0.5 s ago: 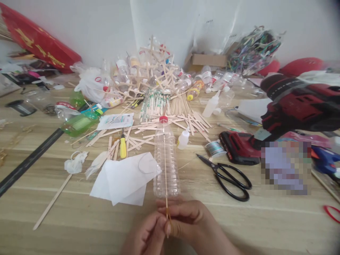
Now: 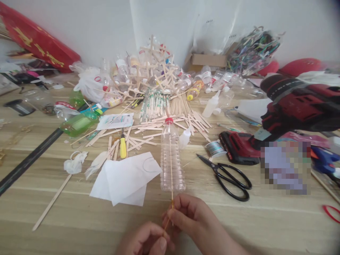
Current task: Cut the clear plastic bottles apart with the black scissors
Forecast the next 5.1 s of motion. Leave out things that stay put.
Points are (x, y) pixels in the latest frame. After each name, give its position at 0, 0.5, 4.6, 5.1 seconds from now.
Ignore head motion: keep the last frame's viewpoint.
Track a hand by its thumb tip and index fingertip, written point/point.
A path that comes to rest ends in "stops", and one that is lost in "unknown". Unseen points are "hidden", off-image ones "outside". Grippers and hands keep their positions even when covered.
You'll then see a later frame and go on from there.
clear plastic bottle with red cap and wooden propeller shaft: (172, 157) (166, 157) (132, 164) (150, 158)
right hand: (163, 209)/(170, 221) (164, 211)/(168, 222) (168, 217)/(155, 208) (168, 221)/(163, 224)

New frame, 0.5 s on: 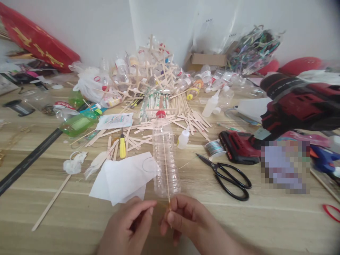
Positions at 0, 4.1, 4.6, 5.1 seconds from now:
clear plastic bottle with red cap and wooden propeller shaft: (165, 157) (131, 164) (150, 159) (165, 155)
right hand: (163, 212)/(167, 222) (167, 217)/(154, 208) (168, 221)/(163, 224) (167, 218)/(165, 221)

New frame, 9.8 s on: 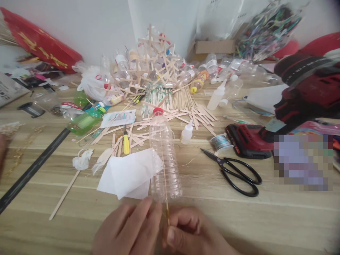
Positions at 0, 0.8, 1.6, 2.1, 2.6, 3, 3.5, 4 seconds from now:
clear plastic bottle with red cap and wooden propeller shaft: (164, 157) (155, 162) (148, 152) (142, 154) (165, 167) (151, 161) (155, 161) (160, 150)
right hand: (165, 236)/(168, 251) (161, 245)/outside (169, 213)/(170, 223) (175, 198)/(185, 233) (169, 216)/(181, 235) (173, 215)/(191, 236) outside (155, 224)/(168, 235)

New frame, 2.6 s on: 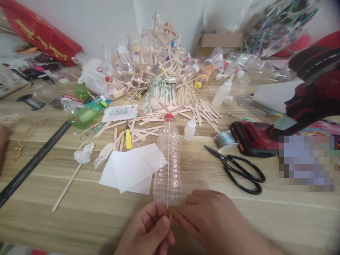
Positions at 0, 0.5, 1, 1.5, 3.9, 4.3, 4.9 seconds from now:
clear plastic bottle with red cap and wooden propeller shaft: (168, 163) (154, 156) (158, 156) (164, 146) (155, 169) (145, 165) (132, 172)
left hand: (174, 212)/(168, 224) (168, 213)/(168, 221) (173, 223)/(176, 224) (167, 225)/(178, 210) (138, 128)/(157, 133) (140, 127)/(157, 135) (135, 131)/(153, 144)
right hand: (171, 210)/(184, 229) (177, 210)/(194, 231) (166, 252)/outside (160, 219)/(171, 229) unknown

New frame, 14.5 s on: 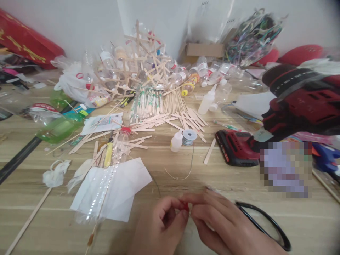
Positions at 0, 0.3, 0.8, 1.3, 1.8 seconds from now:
red plastic ring: (186, 207) (188, 209) (195, 216) (199, 227) (189, 212)
left hand: (185, 210)/(189, 215) (185, 213)/(190, 214) (188, 221)/(196, 220) (188, 222)/(194, 229) (182, 214)/(188, 218)
right hand: (202, 210)/(192, 222) (201, 207)/(195, 218) (200, 204)/(197, 212) (199, 203)/(196, 209) (197, 199)/(195, 204)

